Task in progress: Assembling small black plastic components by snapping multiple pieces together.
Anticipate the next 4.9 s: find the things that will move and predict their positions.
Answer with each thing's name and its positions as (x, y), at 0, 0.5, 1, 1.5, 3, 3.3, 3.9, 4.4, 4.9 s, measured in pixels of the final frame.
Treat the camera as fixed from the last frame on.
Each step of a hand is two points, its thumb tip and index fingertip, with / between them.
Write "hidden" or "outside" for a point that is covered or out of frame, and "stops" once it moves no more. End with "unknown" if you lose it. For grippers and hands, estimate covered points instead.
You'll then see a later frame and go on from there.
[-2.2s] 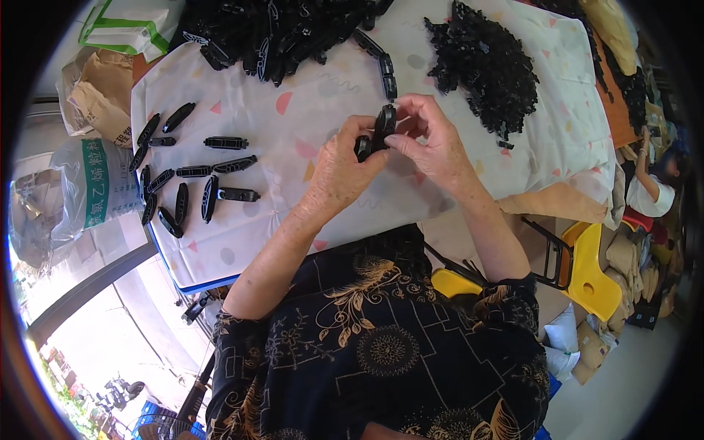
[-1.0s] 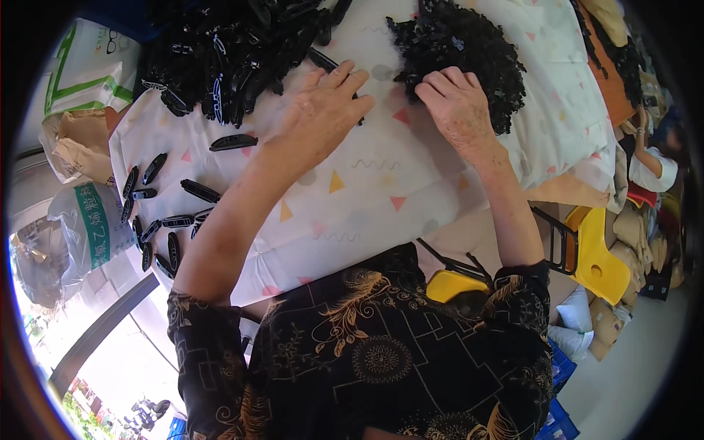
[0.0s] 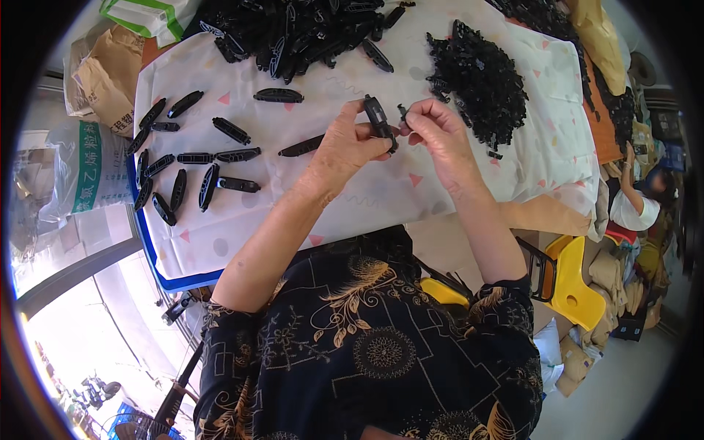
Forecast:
black oblong plastic housing: (380, 123) (378, 120) (377, 118) (388, 118) hidden (317, 143) stops
black oblong plastic housing: (377, 55) (377, 55) (377, 55) (377, 55) (365, 127) (371, 138) (390, 130) (391, 121) (400, 119)
small black plastic clip: (403, 113) (388, 119) hidden hidden hidden hidden hidden hidden hidden
small black plastic clip: hidden hidden hidden hidden (417, 111) (417, 111) (400, 129) hidden hidden
left hand: (390, 141)/(375, 108) (384, 142)/(361, 105) (385, 144)/(365, 106) (390, 147)/(383, 101) (372, 120)/(364, 122) (374, 128)/(371, 133) (394, 143)/(388, 122) (398, 146)/(384, 117) (401, 149)/(395, 103)
right hand: (410, 116)/(409, 118) (396, 125)/(393, 126) (388, 127)/(386, 123) (388, 129)/(386, 112) (429, 119)/(429, 108) (428, 122)/(424, 115) (408, 134)/(407, 134) (401, 130)/(402, 126) (400, 132)/(396, 117)

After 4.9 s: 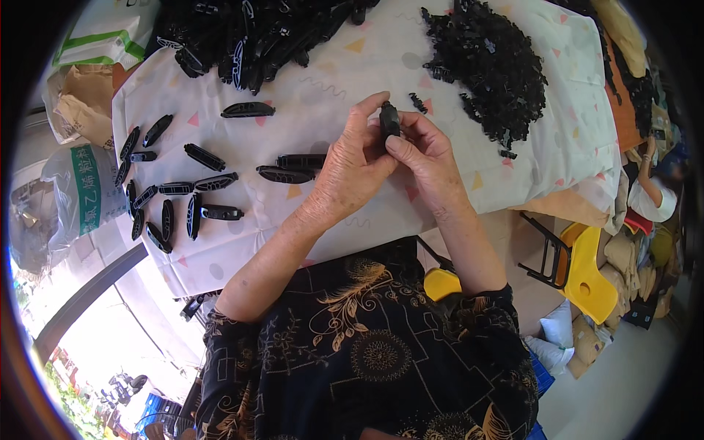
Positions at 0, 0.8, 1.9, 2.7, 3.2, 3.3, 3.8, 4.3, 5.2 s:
black oblong plastic housing: (389, 123) (321, 157) hidden hidden hidden hidden hidden hidden hidden
black oblong plastic housing: hidden hidden hidden hidden hidden hidden (313, 117) (327, 137) (326, 110)
small black plastic clip: (418, 103) (420, 104) hidden (412, 91) (400, 103) (399, 103) (370, 119) hidden hidden
left hand: (394, 155)/(383, 100) (327, 143)/(311, 113) (130, 180)/(127, 179) (171, 121)/(171, 109) (300, 48)/(289, 32) (301, 49)/(289, 33) (296, 113)/(320, 101) (318, 139)/(337, 116) (345, 137)/(323, 79)
right hand: (389, 138)/(386, 118) (412, 111)/(420, 93) (435, 102)/(438, 98) (413, 102)/(422, 80) (400, 111)/(402, 104) (398, 113)/(400, 106) (375, 126)/(376, 120) (341, 143)/(342, 139) (328, 123)/(319, 112)

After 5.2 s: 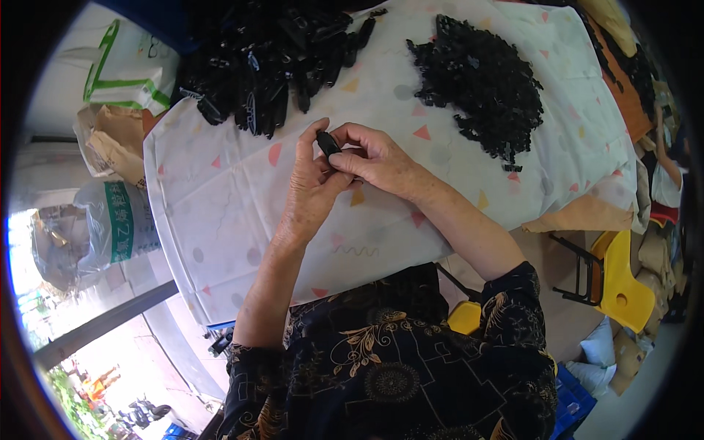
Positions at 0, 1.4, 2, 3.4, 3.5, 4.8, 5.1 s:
black oblong plastic housing: (330, 147) (330, 185) (324, 224) (349, 189) (345, 189) hidden (250, 195)
black oblong plastic housing: hidden (350, 128) (334, 174) (363, 155) (363, 154) (283, 206) (283, 206)
black oblong plastic housing: hidden hidden hidden hidden hidden (366, 49) (367, 103)
small black plastic clip: hidden (404, 88) (362, 162) hidden hidden hidden hidden
small black plastic clip: hidden hidden hidden hidden hidden (414, 81) (422, 97)
left hand: (350, 171)/(325, 120) (341, 133)/(346, 127) (334, 174)/(337, 162) (386, 185)/(362, 140) (381, 186)/(357, 140) (356, 54)/(350, 44) (373, 122)/(363, 116)
right hand: (332, 158)/(324, 151) (405, 99)/(407, 95) (379, 169)/(370, 174) (372, 165)/(364, 140) (366, 169)/(359, 143) (430, 89)/(433, 82) (437, 105)/(441, 104)

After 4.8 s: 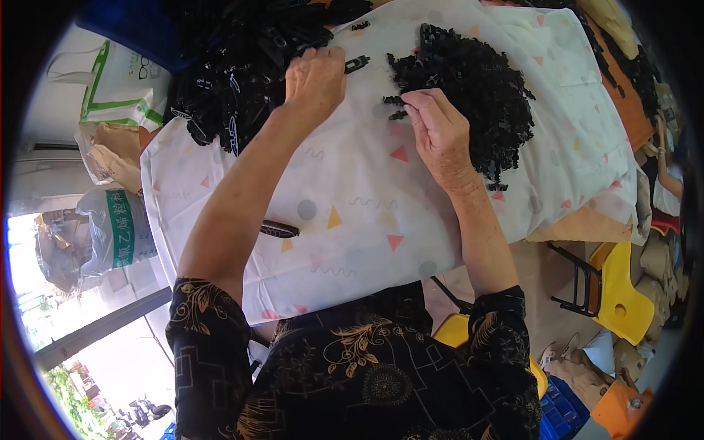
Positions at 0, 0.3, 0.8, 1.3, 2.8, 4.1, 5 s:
black oblong plastic housing: (353, 65) (348, 126) (323, 185) (323, 186) (338, 210) (286, 208) (286, 208)
black oblong plastic housing: hidden hidden hidden hidden hidden (353, 164) (371, 194)
small black plastic clip: (396, 101) (399, 121) (344, 172) (337, 188) hidden hidden hidden
left hand: (342, 71)/(336, 60) (352, 145)/(345, 138) (342, 209)/(341, 173) (329, 197)/(335, 170) (344, 225)/(346, 185) (325, 178)/(334, 163) (357, 198)/(367, 186)
right hand: (413, 109)/(415, 102) (416, 128)/(417, 129) (364, 179)/(357, 180) (352, 195)/(339, 201) (369, 191)/(365, 171) (376, 165)/(370, 154) (376, 210)/(372, 205)

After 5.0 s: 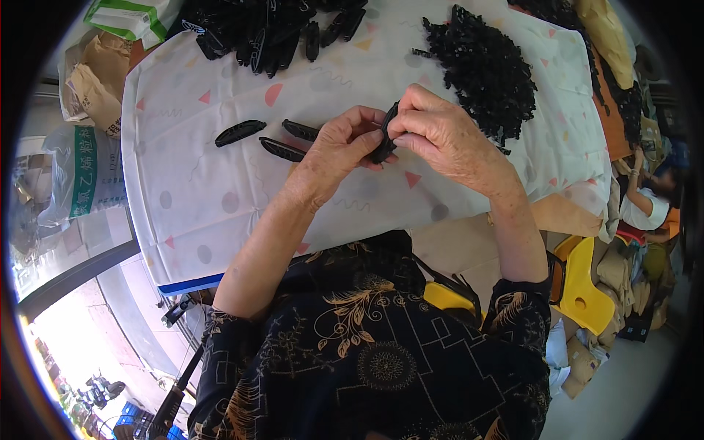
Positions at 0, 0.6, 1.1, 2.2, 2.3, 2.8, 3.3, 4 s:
black oblong plastic housing: (386, 133) (375, 98) (370, 118) (331, 106) stops
black oblong plastic housing: (353, 24) (353, 24) (353, 24) (366, 39) (383, 74) (395, 123) (392, 110) (426, 132)
small black plastic clip: (421, 53) (421, 53) (421, 53) (453, 115) (443, 115) (414, 114) (401, 115) hidden
left hand: (382, 129)/(389, 122) (387, 121)/(368, 73) (378, 123)/(378, 93) (352, 52)/(356, 40) (376, 78)/(378, 64) (385, 126)/(389, 111) (387, 126)/(390, 111) (422, 155)/(427, 109)
right hand: (402, 141)/(400, 134) (381, 102)/(372, 84) (391, 106)/(385, 101) (457, 126)/(461, 126) (452, 130)/(456, 129) (420, 131)/(423, 131) (401, 133)/(409, 129) (419, 143)/(418, 115)

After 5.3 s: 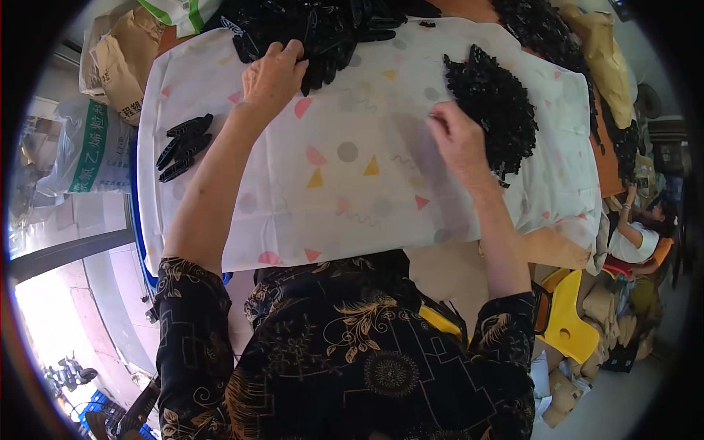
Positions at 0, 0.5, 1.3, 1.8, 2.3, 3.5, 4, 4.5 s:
black oblong plastic housing: hidden (318, 101) (412, 155) (416, 187) (420, 189) (325, 168) (233, 175) (233, 175)
black oblong plastic housing: hidden hidden hidden hidden hidden hidden (319, 81) (380, 137)
small black plastic clip: hidden (415, 130) (423, 149) (417, 177) hidden hidden hidden hidden
small black plastic clip: hidden hidden (455, 131) (455, 131) (455, 131) hidden (446, 140) (444, 145)
left hand: (304, 65)/(297, 57) (314, 102)/(312, 90) (400, 153)/(403, 143) (405, 168)/(419, 169) (416, 187)/(425, 180) (329, 177)/(339, 158) (301, 82)/(314, 72) (379, 134)/(377, 129)
right hand: (434, 121)/(440, 113) (423, 140)/(427, 134) (431, 164)/(430, 158) (428, 176)/(425, 173) (431, 184)/(426, 180) (443, 150)/(444, 135) (454, 135)/(452, 121) (445, 147)/(443, 133)

